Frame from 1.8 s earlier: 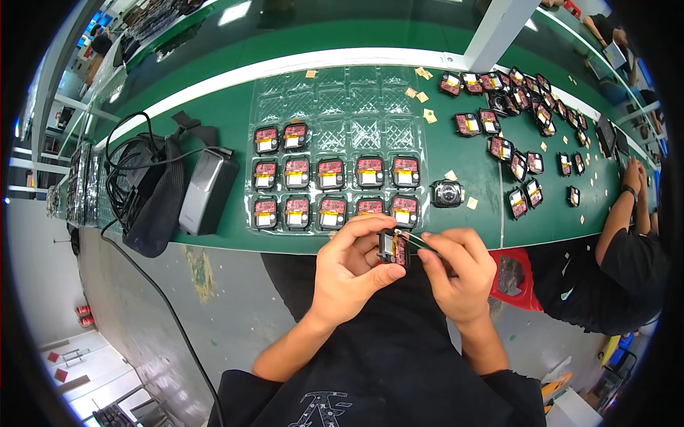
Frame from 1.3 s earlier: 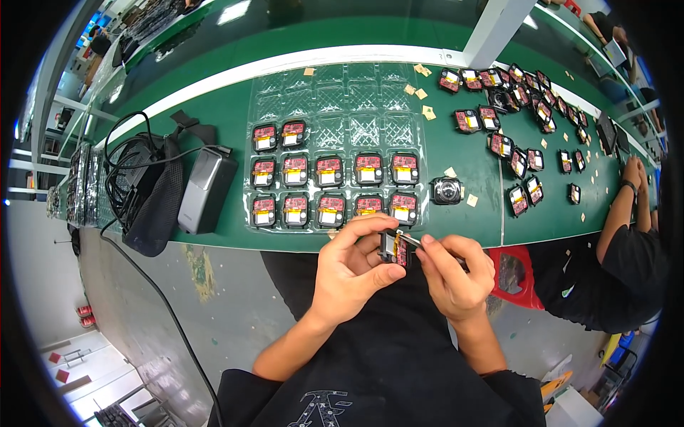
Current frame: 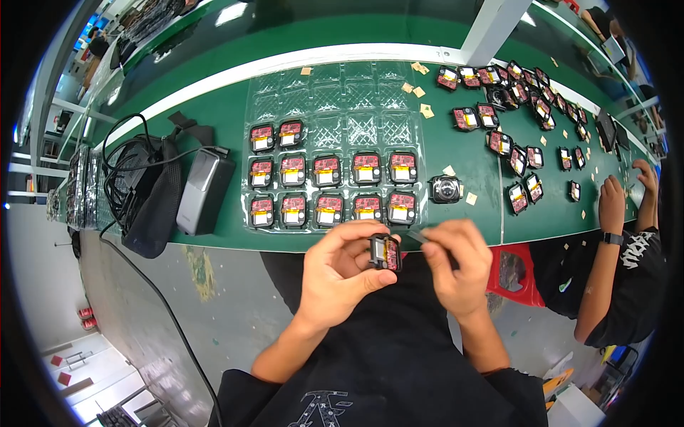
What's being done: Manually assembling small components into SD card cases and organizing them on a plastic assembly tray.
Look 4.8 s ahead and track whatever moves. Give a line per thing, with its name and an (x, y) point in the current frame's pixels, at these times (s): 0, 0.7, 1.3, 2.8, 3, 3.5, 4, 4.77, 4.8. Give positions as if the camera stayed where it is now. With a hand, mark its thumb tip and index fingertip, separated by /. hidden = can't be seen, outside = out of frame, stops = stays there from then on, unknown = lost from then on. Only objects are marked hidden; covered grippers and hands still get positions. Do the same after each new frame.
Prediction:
metal tweezers: (425, 240) (473, 212) (463, 228) (420, 241) (418, 243) (414, 242) (414, 238) (513, 209) (513, 212)
black case with red circuit board: (386, 253) (327, 129) stops
black case with red circuit board: (446, 189) (462, 197) (427, 251) (401, 248) (398, 248) (399, 246) (399, 245) (370, 126) (371, 125)
left hand: (394, 281)/(381, 228) (339, 145)/(329, 138) (421, 276)/(417, 218) (397, 269)/(394, 218) (393, 266)/(392, 217) (394, 262)/(391, 218) (397, 261)/(393, 215) (376, 144)/(368, 130) (375, 143)/(367, 130)
right hand: (424, 243)/(428, 230) (466, 210)/(472, 197) (443, 227)/(431, 214) (422, 247)/(429, 236) (422, 248)/(428, 240) (418, 247)/(422, 240) (422, 246)/(425, 238) (502, 213)/(520, 198) (502, 214)/(518, 200)

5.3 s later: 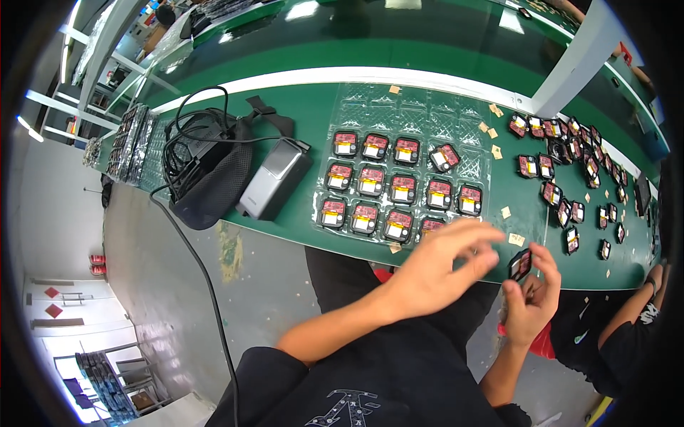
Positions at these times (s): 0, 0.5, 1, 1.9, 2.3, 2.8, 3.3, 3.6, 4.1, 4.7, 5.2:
metal tweezers: (529, 290) (496, 318) (494, 283) (472, 283) (467, 283) (465, 276) stops
black case with red circuit board: (520, 265) (475, 291) (464, 294) (454, 278) stops
left hand: (490, 260)/(499, 238) (465, 293)/(491, 270) (452, 299)/(470, 254) (455, 308)/(456, 255) (450, 305)/(454, 259) (446, 297)/(448, 250) (448, 299)/(450, 254) (446, 298)/(450, 254) (450, 298)/(450, 255) stops
right hand: (503, 282)/(534, 260) (458, 317)/(492, 279) (474, 286)/(484, 262) (464, 286)/(471, 269) (463, 285)/(467, 276) (464, 281)/(476, 272) stops

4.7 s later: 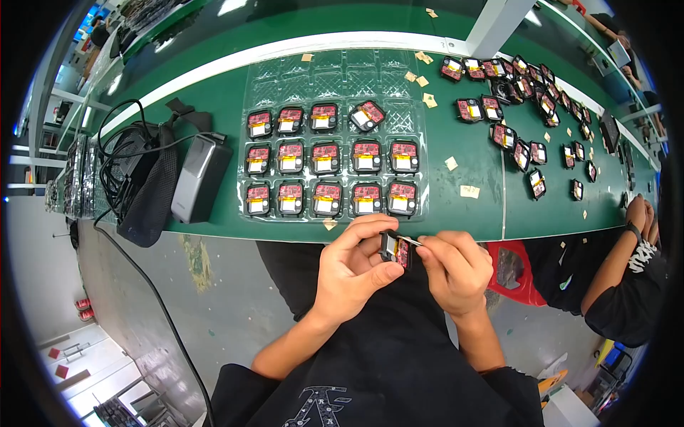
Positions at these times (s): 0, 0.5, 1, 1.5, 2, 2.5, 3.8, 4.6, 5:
metal tweezers: (415, 242) (416, 243) (529, 198) (513, 210) (505, 222) (497, 235) (446, 226) (439, 228) (437, 228)
black case with red circuit board: (397, 250) (399, 248) (401, 181) (405, 118) stops
black case with red circuit board: (537, 184) (537, 184) (537, 184) (524, 190) (506, 198) (498, 204) (432, 227) (424, 229) (421, 229)
left hand: (400, 270)/(393, 224) (406, 271)/(396, 221) (407, 190)/(398, 159) (397, 133)/(400, 117) (365, 126)/(371, 111) (378, 122)/(370, 109) (425, 252)/(422, 197) (420, 248)/(416, 198) (420, 250)/(416, 201)
right hand: (419, 246)/(426, 240) (418, 246)/(426, 239) (515, 197)/(534, 187) (507, 206)/(520, 197) (495, 218)/(505, 206) (488, 226)/(503, 204) (449, 233)/(455, 228) (442, 236)/(451, 230) (439, 238)/(448, 232)

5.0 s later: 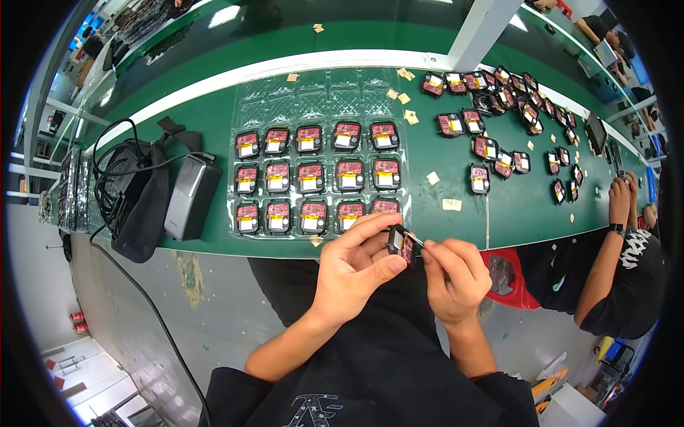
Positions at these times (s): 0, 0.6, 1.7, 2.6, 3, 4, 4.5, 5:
metal tweezers: (420, 241) (481, 205) (459, 274) (407, 251) (405, 248) (406, 247) (404, 247) (467, 217)
black case with red circuit board: (401, 244) (344, 216) (250, 111) stops
black case with red circuit board: (480, 179) (480, 179) (438, 241) (387, 253) (389, 253) (392, 253) (391, 252) (360, 235)
left hand: (403, 263)/(398, 216) (353, 245)/(326, 193) (411, 262)/(416, 212) (381, 271)/(388, 225) (387, 273)/(392, 228) (392, 269)/(392, 227) (394, 268)/(392, 228) (372, 256)/(355, 204)
right hand: (422, 250)/(430, 244) (471, 209)/(481, 194) (433, 260)/(450, 244) (412, 261)/(421, 248) (414, 257)/(418, 247) (414, 253)/(419, 246) (412, 254)/(417, 247) (463, 214)/(467, 202)

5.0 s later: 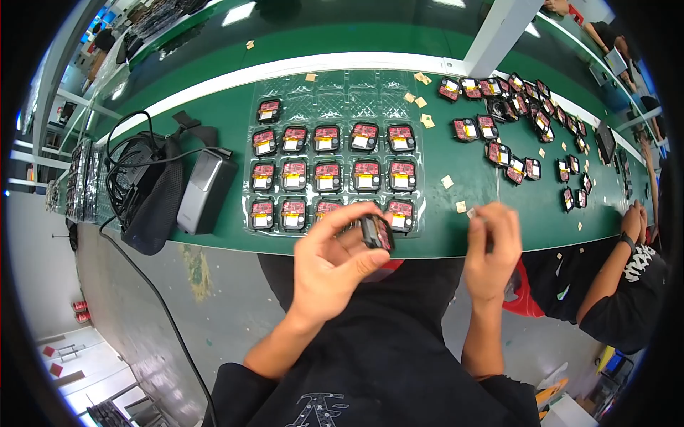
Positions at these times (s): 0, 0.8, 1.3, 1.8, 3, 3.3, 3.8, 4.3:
metal tweezers: (478, 221) (502, 189) (493, 228) (462, 272) (425, 249) (423, 248) (482, 232) (510, 200)
black case with red circuit board: (376, 234) (299, 107) stops
black case with red circuit board: (515, 170) (504, 186) (484, 203) (418, 243) (410, 250) (412, 250) (400, 242) (331, 109)
black case with red circuit board: (532, 169) (532, 169) (532, 169) (532, 169) (532, 169) (532, 169) (532, 169) (515, 182)
left hand: (386, 255)/(370, 204) (307, 121)/(294, 110) (374, 185)/(378, 150) (417, 267)/(417, 219) (410, 267)/(411, 224) (411, 270)/(411, 224) (402, 264)/(401, 214) (336, 123)/(326, 110)
right hand: (473, 217)/(478, 206) (497, 185)/(508, 176) (483, 219)/(491, 202) (423, 279)/(460, 231) (428, 255)/(434, 244) (428, 254)/(433, 246) (467, 230)/(478, 213) (500, 192)/(514, 188)

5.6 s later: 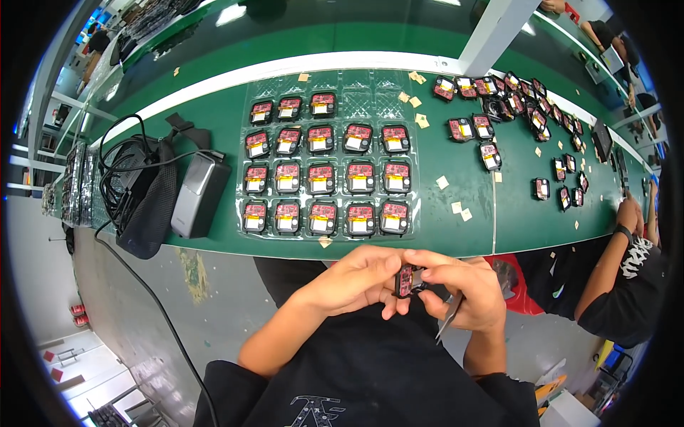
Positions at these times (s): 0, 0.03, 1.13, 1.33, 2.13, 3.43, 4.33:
metal tweezers: (449, 318) (451, 318) (427, 252) (420, 248) (417, 250) (416, 251) (494, 190)
black case with red circuit board: (407, 281) (407, 283) (399, 254) (404, 257) (402, 255) (401, 253) (366, 128)
left hand: (387, 251)/(423, 255) (388, 256)/(423, 260) (406, 280)/(398, 225) (408, 282)/(402, 228) (408, 280)/(401, 223) (410, 277)/(401, 222) (377, 141)/(361, 125)
right hand: (418, 292)/(434, 272) (419, 293)/(431, 273) (427, 258)/(433, 246) (428, 256)/(430, 249) (422, 255)/(426, 248) (421, 253)/(424, 247) (483, 186)/(501, 176)

